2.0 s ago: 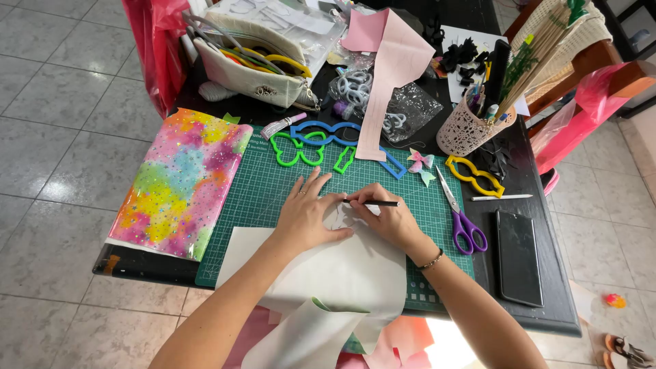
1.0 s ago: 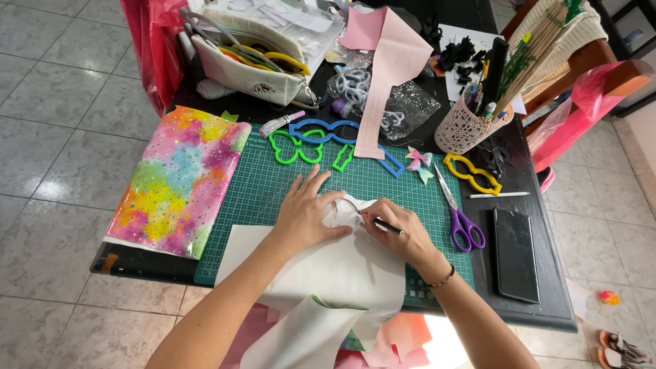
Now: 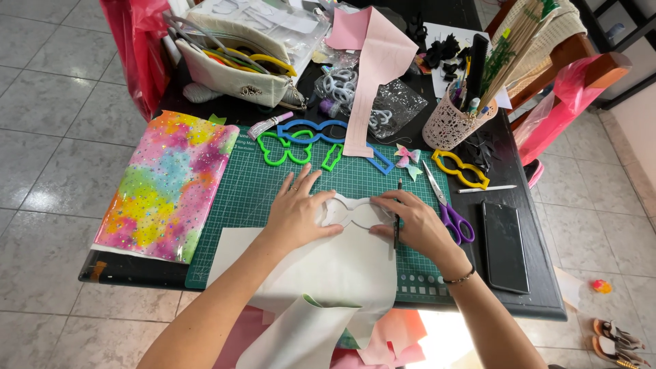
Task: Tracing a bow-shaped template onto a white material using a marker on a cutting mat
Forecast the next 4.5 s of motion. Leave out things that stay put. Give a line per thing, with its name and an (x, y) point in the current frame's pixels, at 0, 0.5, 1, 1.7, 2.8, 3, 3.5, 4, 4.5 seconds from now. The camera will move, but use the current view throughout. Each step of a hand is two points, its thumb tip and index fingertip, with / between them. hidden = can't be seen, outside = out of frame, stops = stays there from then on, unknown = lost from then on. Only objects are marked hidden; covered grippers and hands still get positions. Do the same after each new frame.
black marker pencil: (398, 216) (397, 215) (418, 198) (394, 203) (417, 206) (410, 200) (394, 202) (403, 194) (415, 185)
left hand: (344, 231)/(333, 194) (373, 231)/(366, 199) stops
right hand: (371, 227)/(374, 200) (372, 233)/(374, 203) (393, 198)/(395, 193) (374, 205)/(386, 202) (398, 210)/(408, 208) (388, 205)/(398, 201) (374, 206)/(385, 202) (387, 208)/(393, 202) (401, 201)/(401, 193)

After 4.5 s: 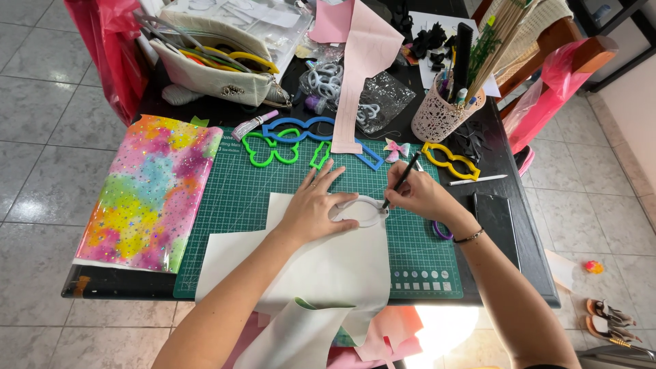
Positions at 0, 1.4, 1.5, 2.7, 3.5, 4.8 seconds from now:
black marker pencil: (402, 178) (414, 259) (432, 232) (443, 218) (407, 212) (408, 214)
white bow-shaped template: (355, 210) (392, 192) (392, 192) (392, 201) (352, 214) (351, 212)
white sheet of material: (302, 271) (299, 271) (300, 269) (310, 261) stops
left hand: (362, 227)/(355, 197) (338, 262)/(332, 249) (336, 261)/(334, 244) (330, 187)/(324, 184) (335, 238)/(324, 191) (329, 223)/(318, 205)
right hand: (389, 195)/(388, 187) (409, 246)/(387, 230) (407, 228)/(397, 211) (403, 222)/(413, 218) (377, 235)/(381, 190) (376, 234)/(383, 184)

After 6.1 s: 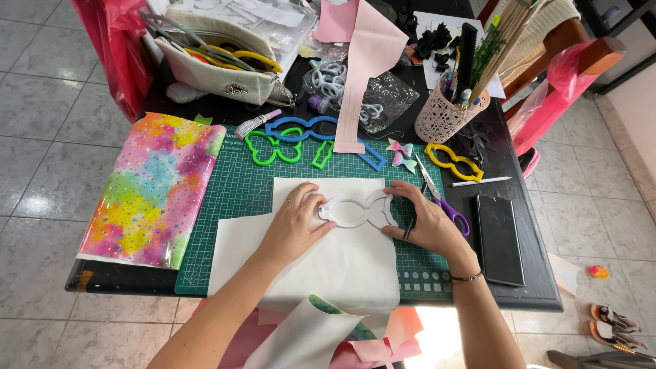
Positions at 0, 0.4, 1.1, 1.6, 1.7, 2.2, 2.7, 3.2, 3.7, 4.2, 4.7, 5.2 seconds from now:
black marker pencil: (414, 215) (411, 214) (410, 214) (410, 214) (410, 213) (514, 241) (538, 260) (536, 253) (541, 249) (470, 202) (368, 198) (360, 202)
left hand: (334, 224)/(323, 205) (334, 223)/(323, 205) (333, 222)/(323, 202) (341, 224)/(334, 198) (346, 225)/(339, 197) (346, 225)/(342, 197) (345, 224)/(342, 197) (345, 223)/(342, 196) (345, 224)/(342, 196) (349, 227)/(342, 195) (348, 226)/(342, 195) (343, 224)/(342, 195)
right hand: (383, 232)/(391, 182) (382, 230)/(389, 182) (380, 230)/(388, 183) (380, 230)/(388, 183) (380, 232)/(388, 184) (502, 234)/(487, 213) (528, 263)/(509, 234) (528, 269)/(509, 232) (532, 253)/(518, 224) (442, 202)/(449, 195) (347, 201)/(359, 198) (341, 203)/(353, 200)

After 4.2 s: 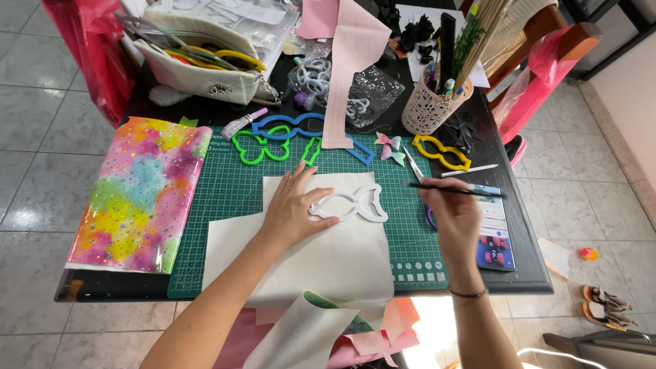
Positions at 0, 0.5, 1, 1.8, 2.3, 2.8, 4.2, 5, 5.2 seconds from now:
black marker pencil: (456, 191) (356, 193) (349, 198) (351, 192) (365, 176) (373, 170) (377, 186) (393, 187) (395, 184)
white bow-shaped template: (347, 205) (337, 206) (334, 207) (335, 206) (345, 207) stops
right hand: (429, 192)/(436, 185) (336, 197)/(347, 193) (330, 199)/(341, 196) (332, 198)/(342, 195) (353, 192)/(358, 186) (362, 186)/(365, 180) (356, 191)/(366, 188) (375, 191)/(384, 189) (376, 189)/(384, 187)

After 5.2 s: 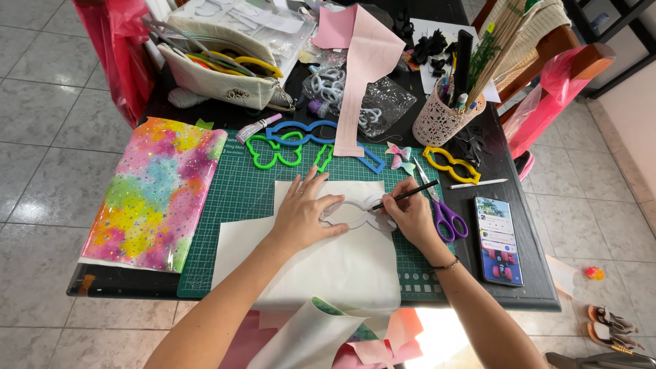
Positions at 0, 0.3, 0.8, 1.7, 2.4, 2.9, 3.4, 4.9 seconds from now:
black marker pencil: (406, 195) (405, 193) (404, 190) (408, 196) (403, 196) (379, 208) (379, 199) (385, 189)
right hand: (387, 198)/(395, 197) (388, 196)/(396, 196) (392, 192)/(400, 191) (389, 201)/(398, 198) (386, 207)/(395, 203) (373, 215)/(387, 220) (373, 206)/(384, 210) (377, 201)/(382, 198)

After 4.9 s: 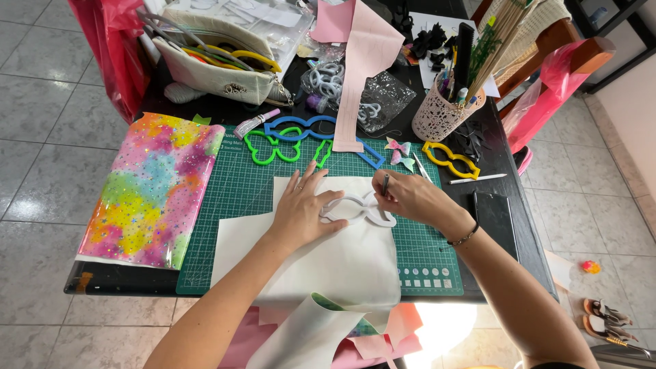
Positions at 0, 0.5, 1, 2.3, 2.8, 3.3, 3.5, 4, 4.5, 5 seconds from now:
black marker pencil: (385, 184) (387, 173) (416, 169) (390, 179) (394, 178) (395, 178) (395, 178) (396, 212) (405, 230) (404, 214)
white bow-shaped template: (358, 209) (358, 209) (358, 208) (358, 209) (358, 209) (358, 209) (358, 209) (359, 216) (385, 230) (391, 237)
left hand: (350, 226)/(341, 194) (351, 226)/(341, 195) (350, 227)/(341, 195) (351, 227)/(341, 195) (351, 226)/(341, 194) (350, 227)/(342, 194) (351, 227)/(342, 194) (351, 238)/(344, 198) (341, 262)/(334, 246) (331, 275)/(332, 253)
right hand: (378, 197)/(382, 194) (379, 186)/(383, 181) (397, 175)/(402, 168) (380, 188)/(385, 185) (380, 194)/(386, 188) (381, 195)/(386, 189) (380, 195)/(385, 190) (374, 238)/(378, 202) (381, 237)/(393, 210) (403, 205)/(366, 210)

